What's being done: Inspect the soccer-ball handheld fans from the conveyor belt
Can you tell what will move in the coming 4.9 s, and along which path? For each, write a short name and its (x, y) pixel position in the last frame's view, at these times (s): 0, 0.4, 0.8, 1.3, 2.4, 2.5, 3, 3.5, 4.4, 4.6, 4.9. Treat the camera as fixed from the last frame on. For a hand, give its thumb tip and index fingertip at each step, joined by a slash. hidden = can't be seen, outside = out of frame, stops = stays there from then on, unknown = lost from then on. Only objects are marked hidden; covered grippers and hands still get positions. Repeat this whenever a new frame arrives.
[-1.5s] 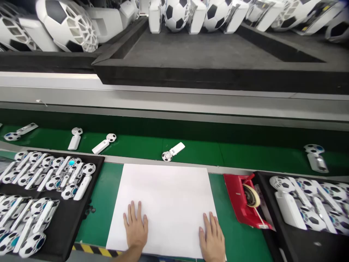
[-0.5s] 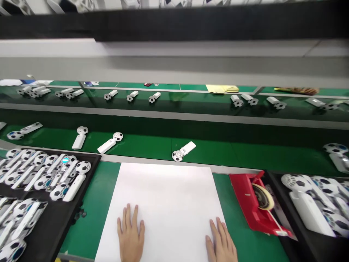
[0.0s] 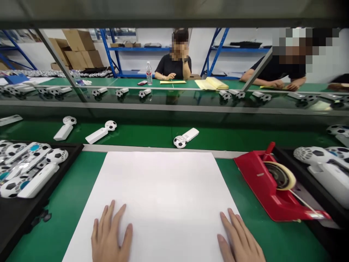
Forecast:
soccer-ball handheld fan: (102, 132) (102, 132) (110, 131) (131, 107) (146, 90) (145, 88) (141, 81) (140, 72) (125, 44) (118, 45) (101, 63)
soccer-ball handheld fan: (186, 138) (186, 138) (193, 140) (181, 119) (175, 93) (174, 91) (171, 87) (169, 83) (165, 69) (175, 62) (177, 78)
left hand: (123, 227)/(124, 207) (112, 184)/(114, 178) (110, 137)/(107, 134) (130, 112)/(135, 111) (156, 113)/(149, 101) (156, 112)/(151, 103) (157, 117)/(150, 102) (158, 111)/(154, 103) (149, 105)/(151, 111) (150, 110)/(143, 108) (119, 107)/(114, 113)
right hand: (220, 241)/(222, 215) (207, 170)/(204, 161) (195, 140)/(194, 135) (182, 125)/(180, 125) (175, 113)/(177, 94) (174, 112)/(177, 94) (173, 116)/(176, 95) (174, 112)/(177, 95) (181, 105)/(183, 101) (189, 103)/(187, 106) unknown

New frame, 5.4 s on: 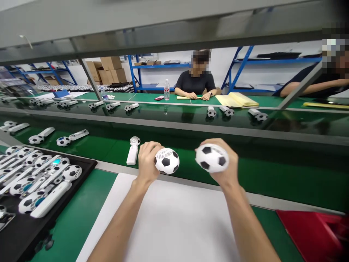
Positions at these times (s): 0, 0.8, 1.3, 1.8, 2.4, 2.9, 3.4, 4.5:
soccer-ball handheld fan: hidden (159, 149) (167, 155) stops
soccer-ball handheld fan: (212, 158) (203, 158) (211, 160) (292, 177) stops
soccer-ball handheld fan: (133, 150) (133, 150) (145, 149) hidden hidden hidden hidden hidden
soccer-ball handheld fan: (72, 138) (72, 138) (72, 138) (72, 138) (72, 138) (93, 138) (100, 148) (164, 139)
left hand: (161, 155)/(164, 154) (163, 154)/(157, 145) (153, 158)/(148, 148) (159, 144)/(155, 134) (153, 135)/(154, 129) (111, 132)/(107, 129) (105, 146)/(102, 144) (177, 162)/(167, 137)
right hand: (203, 153)/(201, 150) (204, 155)/(206, 157) (212, 156)/(214, 158) (202, 147)/(204, 142) (181, 152)/(175, 151) unknown

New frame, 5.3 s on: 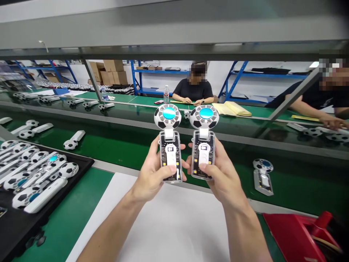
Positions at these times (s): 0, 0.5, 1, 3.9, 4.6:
soccer-ball handheld fan: (203, 142) (201, 143) (200, 143) (205, 152) (204, 156)
soccer-ball handheld fan: (170, 143) (163, 145) (160, 144) (132, 142) (149, 148)
left hand: (179, 164)/(169, 134) (176, 157)/(173, 139) (176, 158)/(173, 141) (151, 142)/(142, 141) (159, 147)/(155, 141)
right hand: (198, 160)/(203, 132) (198, 156)/(202, 134) (197, 156)/(199, 134) (191, 153)/(198, 148) (198, 154)/(205, 148)

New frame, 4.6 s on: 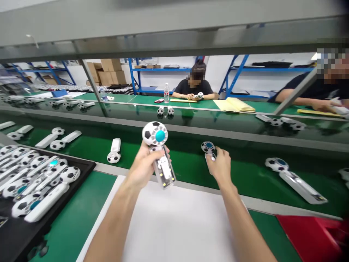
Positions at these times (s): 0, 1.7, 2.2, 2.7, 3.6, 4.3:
soccer-ball handheld fan: (210, 156) outside stops
soccer-ball handheld fan: (159, 154) hidden (213, 156) (198, 157) (285, 180) (285, 180)
soccer-ball handheld fan: (115, 151) (115, 151) (115, 151) (146, 152) (190, 162) hidden
soccer-ball handheld fan: (65, 140) (65, 140) (65, 140) (65, 140) (65, 140) (99, 146)
left hand: (165, 149)/(160, 142) (149, 147)/(150, 143) (146, 155)/(142, 150) (149, 163)/(147, 156) (152, 140)/(160, 146) (128, 137)/(123, 133)

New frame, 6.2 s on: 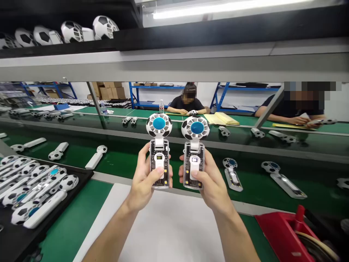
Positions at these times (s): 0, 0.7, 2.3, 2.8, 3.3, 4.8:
soccer-ball handheld fan: (194, 153) (185, 152) (199, 164) (192, 161) (188, 160) (227, 169)
soccer-ball handheld fan: (159, 151) (152, 148) (143, 155) (111, 157) (151, 156) (177, 169)
soccer-ball handheld fan: (97, 157) (97, 157) (97, 157) (97, 157) (97, 157) (185, 158)
left hand: (164, 165)/(155, 143) (167, 166)/(153, 142) (160, 155)/(148, 151) (129, 156)/(126, 159) (159, 163)/(155, 159) (131, 149)/(128, 145)
right hand: (191, 168)/(192, 146) (184, 166)/(186, 145) (198, 157)/(194, 154) unknown

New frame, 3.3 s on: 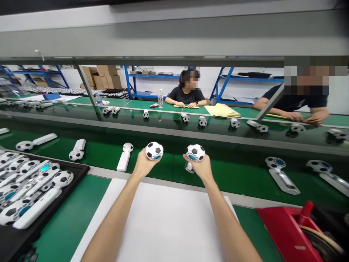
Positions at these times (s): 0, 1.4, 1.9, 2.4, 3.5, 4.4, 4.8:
soccer-ball handheld fan: (194, 156) (259, 174) stops
soccer-ball handheld fan: (153, 152) (187, 171) (187, 171) (187, 171) (187, 171) hidden hidden
soccer-ball handheld fan: (125, 156) (188, 153) (207, 151) (217, 146) (202, 151) stops
soccer-ball handheld fan: (77, 150) (77, 150) (96, 146) (97, 165) (176, 156) (170, 154) (168, 153)
left hand: (160, 158)/(156, 154) (129, 143)/(126, 139) (102, 141)/(88, 134) (93, 164)/(86, 161) (174, 172)/(168, 150) (173, 163)/(171, 151) (172, 163)/(170, 150)
right hand: (185, 155)/(188, 153) (187, 153)/(187, 150) (208, 156)/(203, 145) (222, 158)/(213, 137) (199, 170)/(201, 137) (195, 165)/(197, 138) (194, 163)/(199, 137)

